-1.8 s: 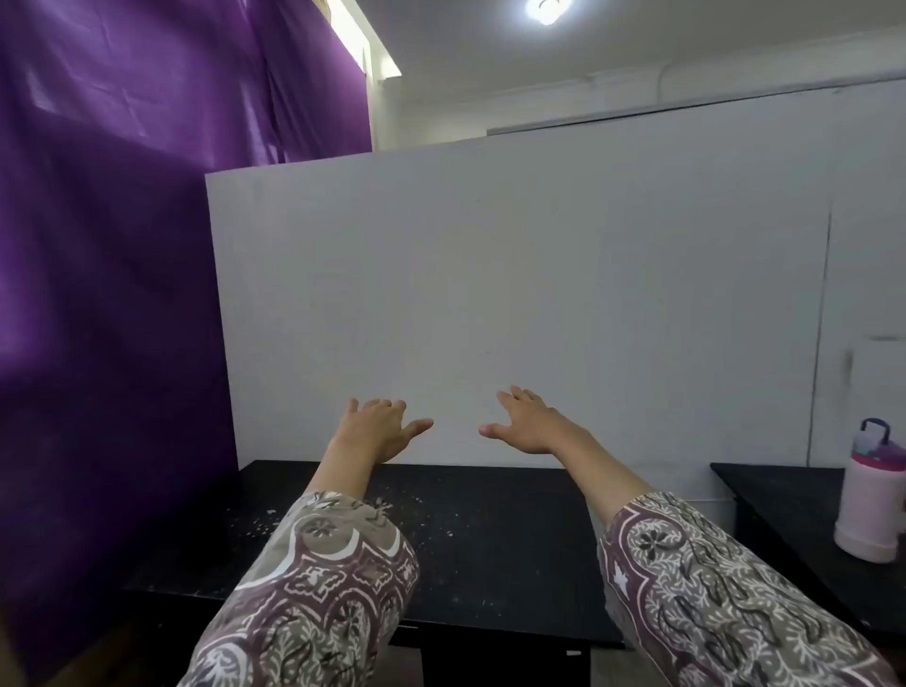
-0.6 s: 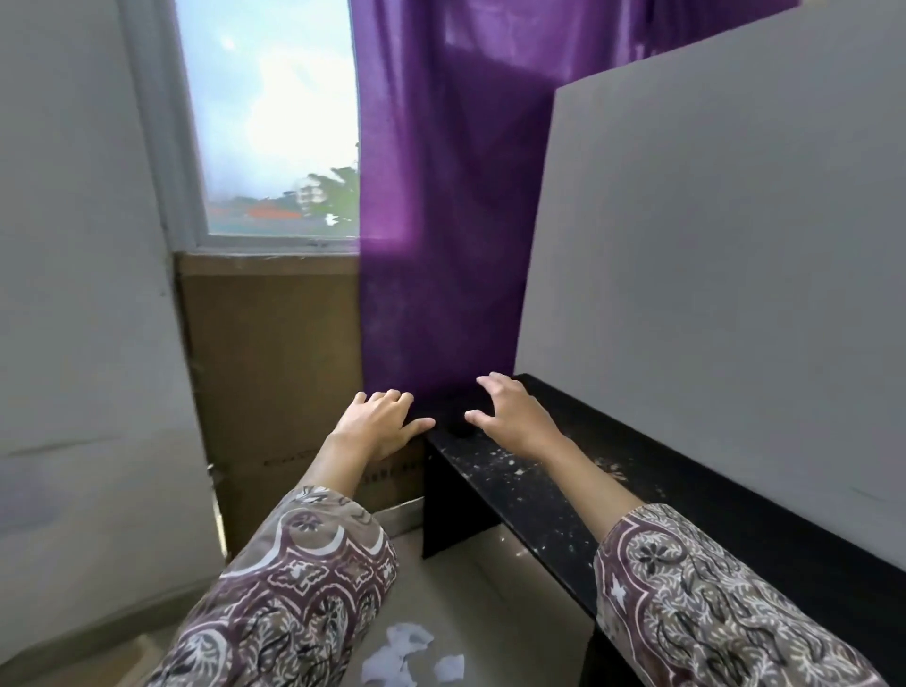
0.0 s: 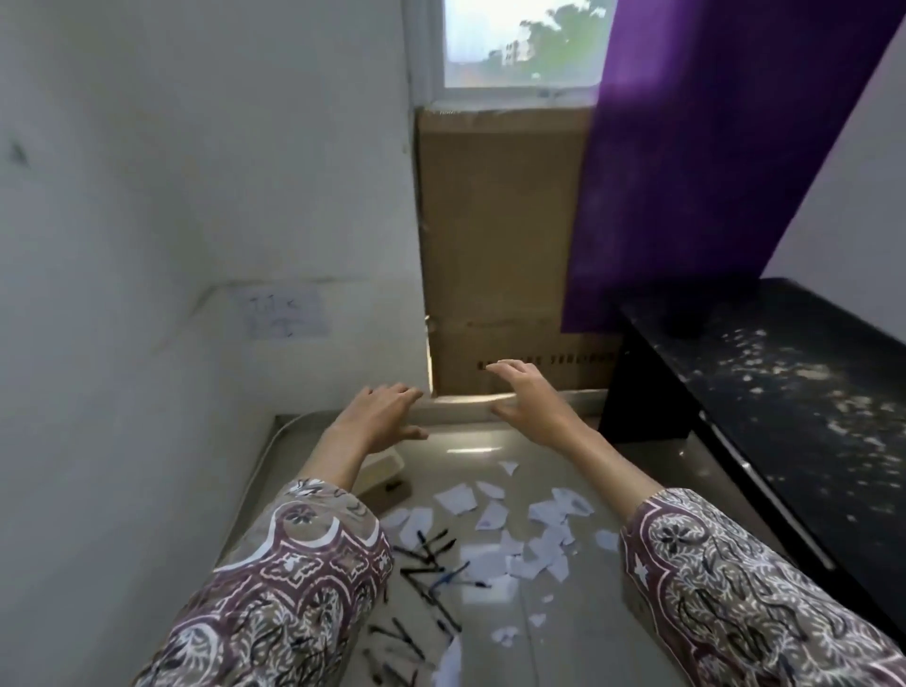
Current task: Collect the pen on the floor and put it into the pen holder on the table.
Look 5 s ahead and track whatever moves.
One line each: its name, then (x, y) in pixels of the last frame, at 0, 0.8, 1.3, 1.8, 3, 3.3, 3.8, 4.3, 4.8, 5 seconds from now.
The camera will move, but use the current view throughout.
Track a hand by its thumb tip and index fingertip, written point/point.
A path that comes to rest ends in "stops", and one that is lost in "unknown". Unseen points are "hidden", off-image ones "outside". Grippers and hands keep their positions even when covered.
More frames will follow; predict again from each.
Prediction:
clear pens with black grips: hidden outside outside outside outside outside outside (347, 686) stops
left hand: (430, 428)/(424, 388) (361, 584)/(350, 562) outside outside outside outside (354, 685)/outside (353, 678)/outside (352, 682)/(356, 684) (357, 680)/(360, 680)
right hand: (488, 404)/(486, 364) (393, 566)/(390, 545) (388, 665)/(382, 649) outside outside/(378, 682) outside (376, 662)/(379, 665) (374, 660)/(381, 658) (370, 660)/(379, 652) (386, 674)/(391, 663)

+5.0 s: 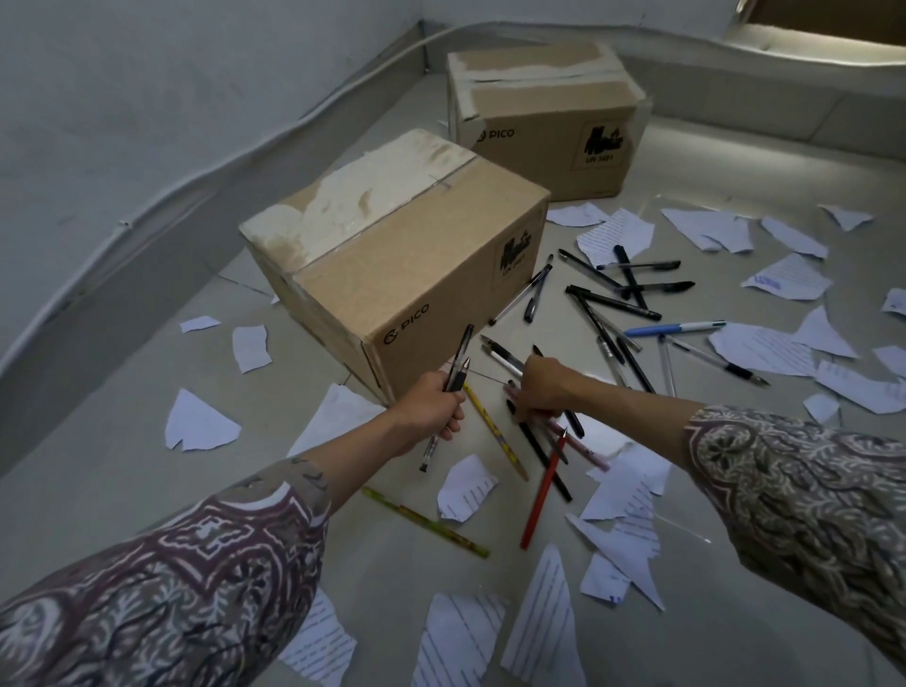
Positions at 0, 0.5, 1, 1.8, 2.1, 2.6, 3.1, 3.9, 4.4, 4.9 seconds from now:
clear pens with black grips: (452, 385) (466, 364) (514, 311) hidden hidden hidden hidden hidden hidden hidden
slim black pens: (538, 446) (528, 392) (556, 290) hidden hidden hidden hidden hidden hidden hidden
red pen: (544, 489) (536, 454) (537, 360) (500, 324) stops
left hand: (460, 391)/(465, 395) (474, 366)/(478, 366) (522, 323)/(530, 318) unknown
right hand: (513, 414)/(532, 400) (514, 380)/(528, 382) (552, 286)/(552, 300) unknown

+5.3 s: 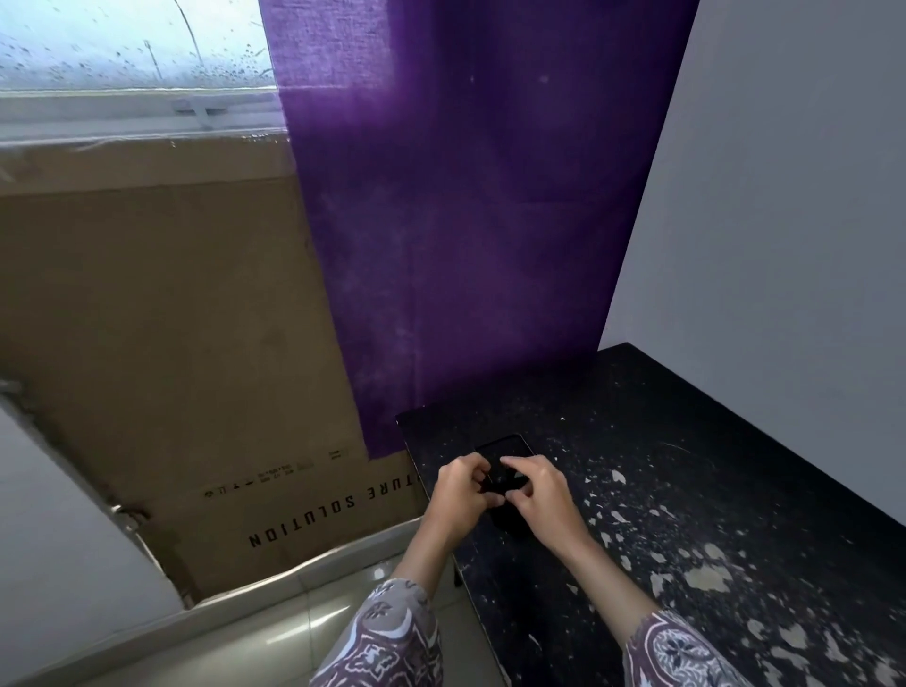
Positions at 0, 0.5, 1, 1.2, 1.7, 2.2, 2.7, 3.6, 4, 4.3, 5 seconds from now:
left hand: (501, 496)/(490, 466) (374, 580)/(357, 539) outside outside outside outside outside outside outside outside outside
right hand: (512, 488)/(503, 450) (425, 548)/(429, 514) outside outside outside outside outside outside outside outside outside

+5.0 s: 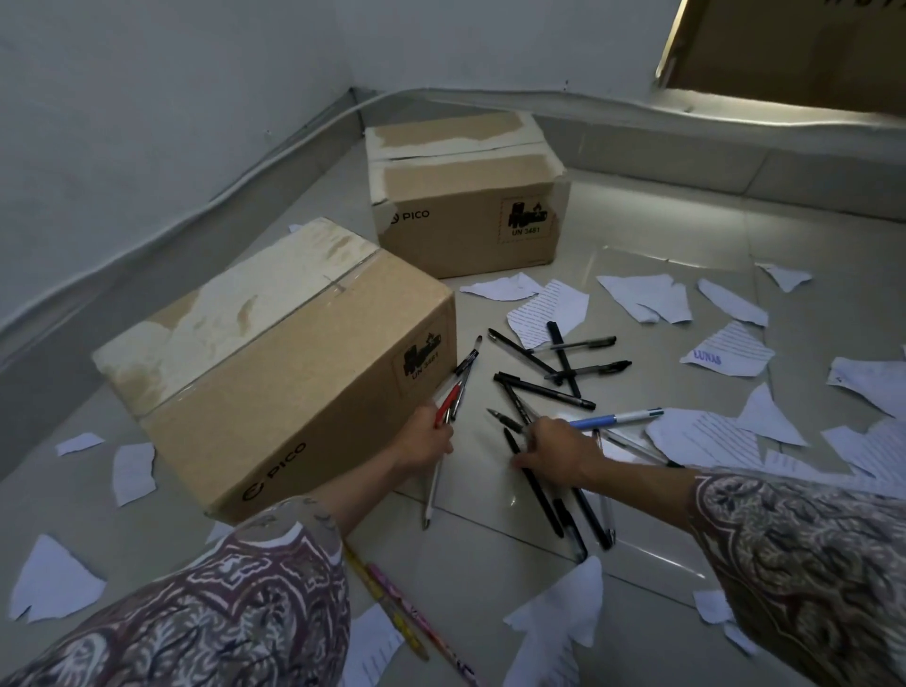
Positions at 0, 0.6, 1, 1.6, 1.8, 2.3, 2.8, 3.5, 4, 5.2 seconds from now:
red pen: (443, 412) (448, 403) (478, 351) (584, 151) outside hidden hidden hidden hidden hidden
silver-white pen: (437, 467) (455, 443) (477, 394) (562, 216) outside hidden hidden hidden hidden hidden
pair of black pens: (528, 456) (535, 419) (556, 365) (636, 222) (784, 26) hidden hidden hidden hidden hidden
left hand: (447, 422)/(446, 420) (467, 390)/(476, 397) (489, 348)/(505, 367) (592, 172)/(597, 199) outside/(715, 20) unknown
right hand: (511, 458)/(531, 454) (529, 403)/(534, 419) (536, 337)/(541, 360) (614, 180)/(606, 197) outside unknown

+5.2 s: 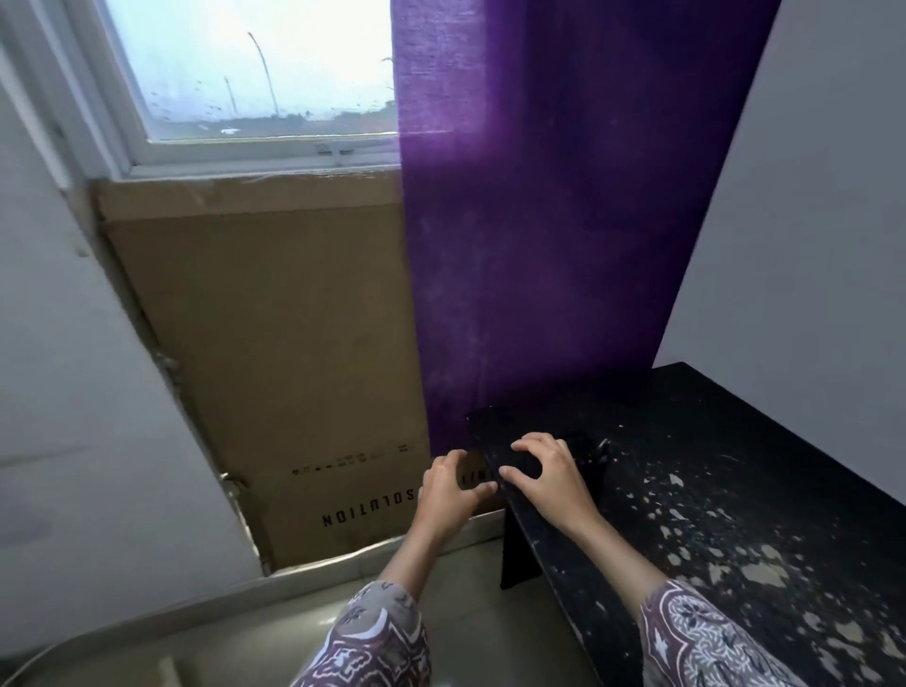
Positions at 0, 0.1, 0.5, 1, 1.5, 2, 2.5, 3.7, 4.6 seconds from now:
left hand: (497, 477)/(466, 447) (458, 496)/(423, 463) (193, 677)/(166, 633) outside outside outside outside outside outside
right hand: (501, 461)/(510, 438) (465, 479)/(476, 452) (255, 628)/(282, 576) outside outside outside outside outside outside

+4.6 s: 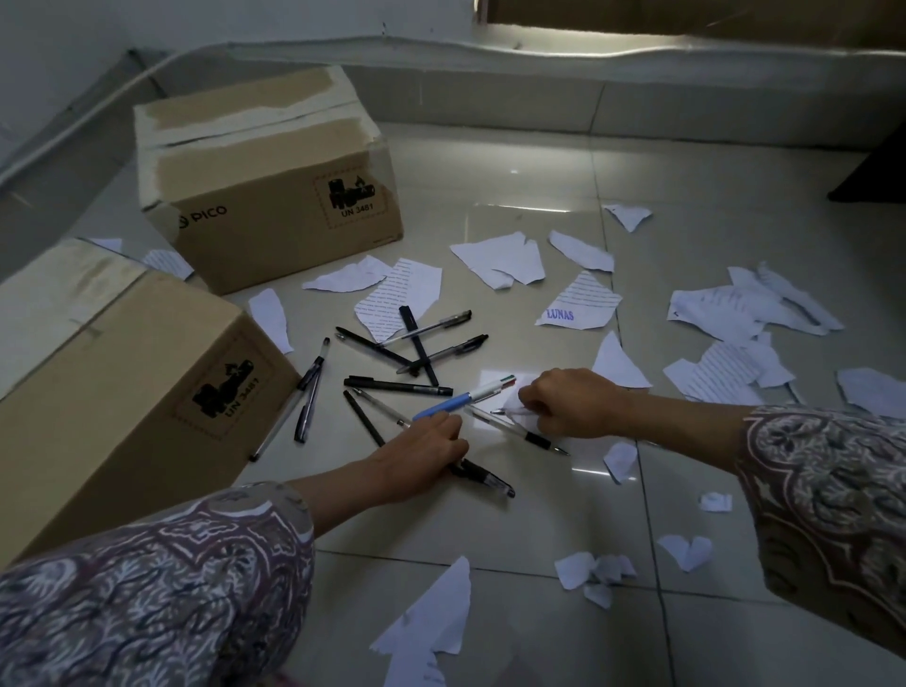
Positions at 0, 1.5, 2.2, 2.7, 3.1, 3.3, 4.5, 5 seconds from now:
black and clear capped pens: (446, 460) (315, 433) (363, 384) (344, 215) outside hidden hidden hidden
bunch of transparent and black pens: (527, 412) (455, 419) (412, 390) (415, 252) outside hidden hidden hidden
left hand: (435, 468)/(444, 469) (341, 437)/(324, 443) (406, 394)/(398, 398) (389, 261)/(392, 271) outside outside unknown
right hand: (543, 414)/(552, 414) (454, 417)/(454, 421) (413, 391)/(409, 393) (412, 259)/(421, 275) outside unknown

